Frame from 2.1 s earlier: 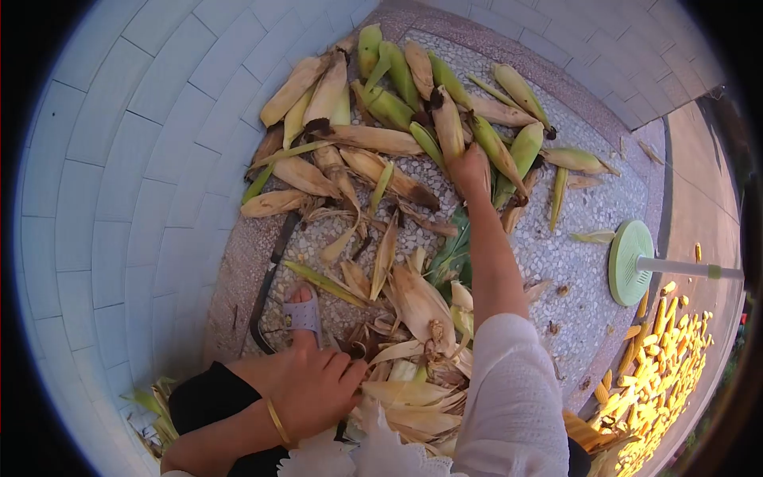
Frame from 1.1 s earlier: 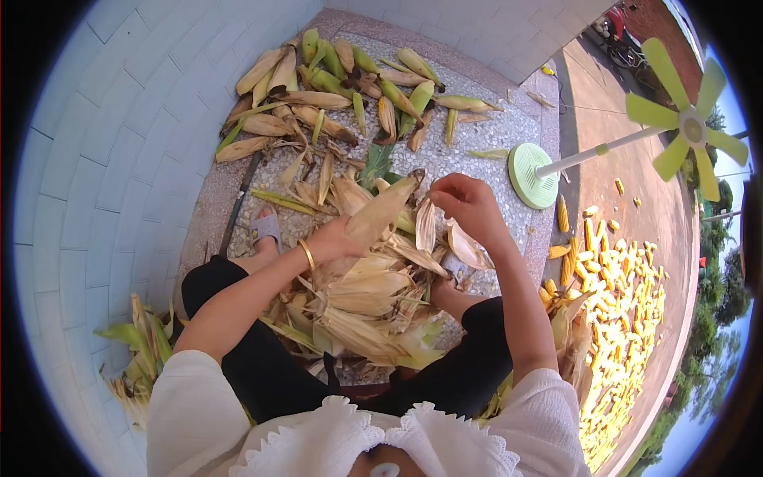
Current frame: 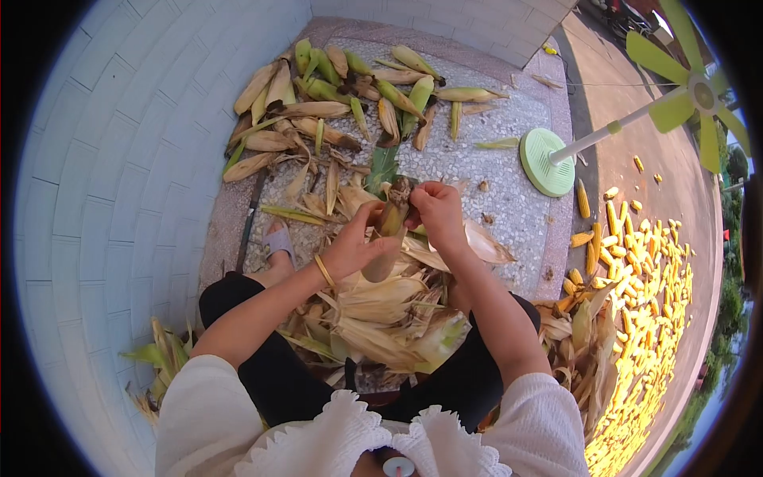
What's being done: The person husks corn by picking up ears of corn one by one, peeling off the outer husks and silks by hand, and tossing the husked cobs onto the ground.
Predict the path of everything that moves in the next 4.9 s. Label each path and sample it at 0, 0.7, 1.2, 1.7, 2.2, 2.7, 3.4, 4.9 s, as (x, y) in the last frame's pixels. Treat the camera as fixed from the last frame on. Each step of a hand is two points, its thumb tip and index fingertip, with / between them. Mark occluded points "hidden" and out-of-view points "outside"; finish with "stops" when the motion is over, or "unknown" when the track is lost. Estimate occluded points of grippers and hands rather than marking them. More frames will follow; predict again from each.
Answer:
ear of corn: (387, 233) (359, 242) (350, 246) (310, 240) (294, 221) (359, 238) (359, 227) (347, 227)
left hand: (395, 249)/(382, 208) (342, 164)/(357, 172) (348, 167)/(355, 177) (252, 175)/(258, 177) (244, 165)/(258, 165) (362, 193)/(368, 190) (334, 165)/(351, 166) (326, 163)/(345, 164)
right hand: (415, 191)/(410, 201) (370, 186)/(365, 185) (364, 178)/(361, 186) (405, 276)/(410, 291) (425, 267)/(426, 258) (369, 224)/(375, 216) (386, 202)/(387, 206) (342, 248)/(347, 223)

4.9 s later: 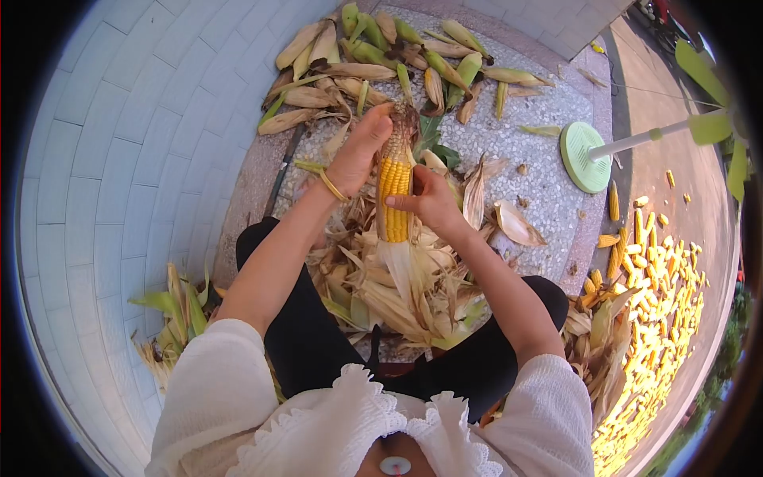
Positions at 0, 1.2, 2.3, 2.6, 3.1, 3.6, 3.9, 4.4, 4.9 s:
ear of corn: (396, 181) (434, 192) (343, 153) (336, 157) (377, 145) (332, 169) (349, 158) (366, 151) (361, 131)
left hand: (386, 111)/(402, 116) (446, 178)/(451, 161) (300, 91)/(319, 103) (285, 95)/(305, 111) (360, 91)/(363, 102) (276, 105)/(292, 116) (315, 95)/(319, 107) (311, 84)/(330, 95) (376, 124)/(374, 124)
right hand: (386, 203)/(393, 179) (467, 179)/(463, 180) (448, 222)/(451, 223) (454, 228)/(453, 226) (390, 209)/(412, 217) (395, 245)/(411, 249) (392, 261)/(396, 242) (394, 211)/(394, 193) (381, 198)/(396, 183)

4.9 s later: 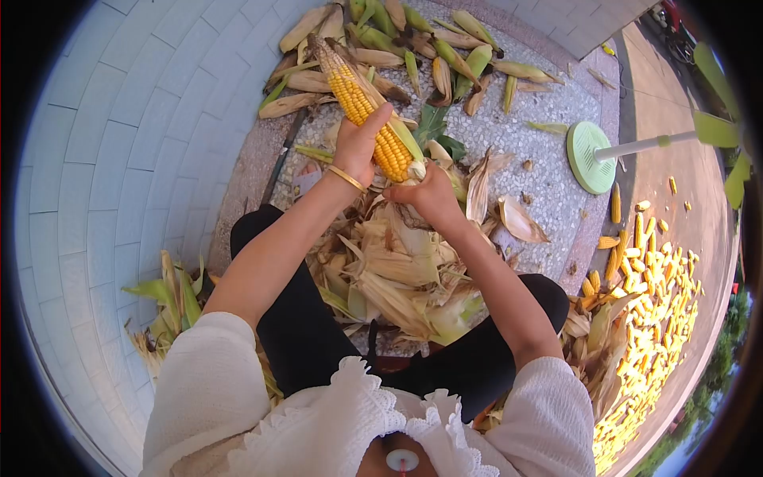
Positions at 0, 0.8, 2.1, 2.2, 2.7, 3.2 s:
ear of corn: (370, 117) (399, 204) (391, 195) (395, 207) (410, 181) (318, 132)
left hand: (387, 110)/(384, 110) (417, 201)/(423, 212) (400, 211)/(400, 186) (399, 225)/(405, 197) (426, 175)/(435, 177) (309, 113)/(322, 111)
right hand: (388, 189)/(403, 173) (400, 288)/(403, 258) (469, 187)/(463, 148) (465, 188)/(447, 158) (442, 163)/(454, 160) (428, 283)/(427, 275)

